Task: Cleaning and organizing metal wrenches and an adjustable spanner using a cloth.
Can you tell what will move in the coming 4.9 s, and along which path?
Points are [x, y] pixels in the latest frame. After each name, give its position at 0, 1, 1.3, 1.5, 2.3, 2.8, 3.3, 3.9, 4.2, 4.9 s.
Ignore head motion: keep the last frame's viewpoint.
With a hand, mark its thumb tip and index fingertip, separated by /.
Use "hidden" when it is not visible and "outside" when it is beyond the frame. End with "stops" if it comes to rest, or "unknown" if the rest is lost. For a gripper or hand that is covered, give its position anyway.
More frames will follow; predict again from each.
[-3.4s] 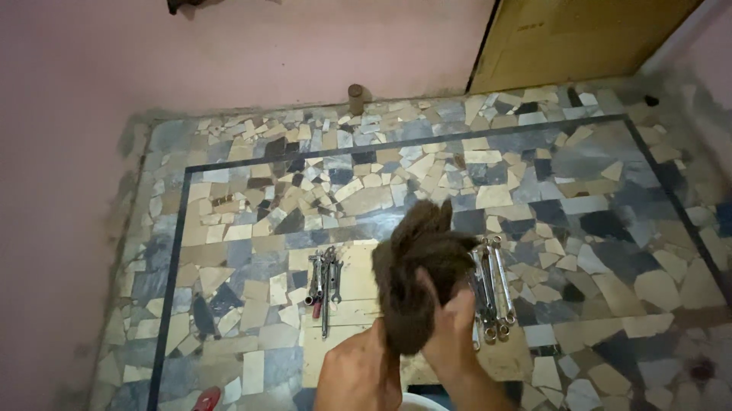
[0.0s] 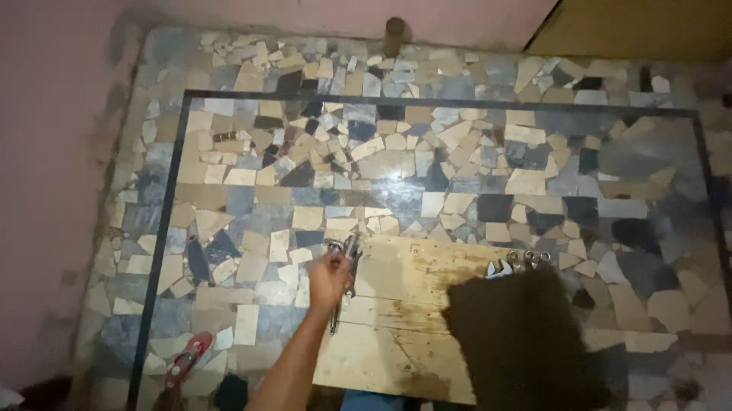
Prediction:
dark brown cloth: [520, 340] [511, 336] [472, 346] [536, 345] [495, 374] [499, 384] outside [472, 381] [532, 351] outside
silver combination wrench: [347, 258] [448, 394] outside outside hidden hidden [454, 400] [450, 404] [448, 406] outside
left hand: [347, 262]/[344, 263] outside outside/[428, 404] outside outside outside outside outside outside [407, 408]/[417, 398]
right hand: [467, 389]/[456, 379] [563, 343]/[510, 307] [469, 376]/[469, 342] [507, 364]/[515, 337] [485, 395]/[490, 363] [481, 406]/[492, 370] outside [467, 407]/[465, 361] [531, 355]/[531, 325] outside/[489, 368]

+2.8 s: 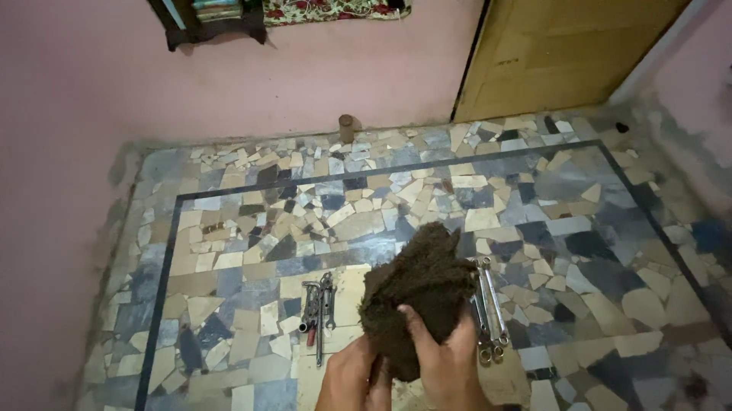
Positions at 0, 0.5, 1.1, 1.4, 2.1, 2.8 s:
dark brown cloth: [417, 295] [533, 229] [404, 304] [439, 272] [434, 326] [400, 321]
silver combination wrench: hidden [399, 330] [394, 328] [391, 327] [372, 357] [394, 304]
left hand: [381, 358]/[384, 338] [371, 369]/[371, 375] [363, 346]/[369, 332] [378, 357]/[377, 353] [348, 309]/[354, 300] [371, 364]/[372, 341]
right hand: [405, 308]/[415, 291] [549, 221]/[528, 188] [400, 319]/[399, 294] [435, 270]/[438, 258] [455, 310]/[411, 288] [428, 309]/[396, 312]

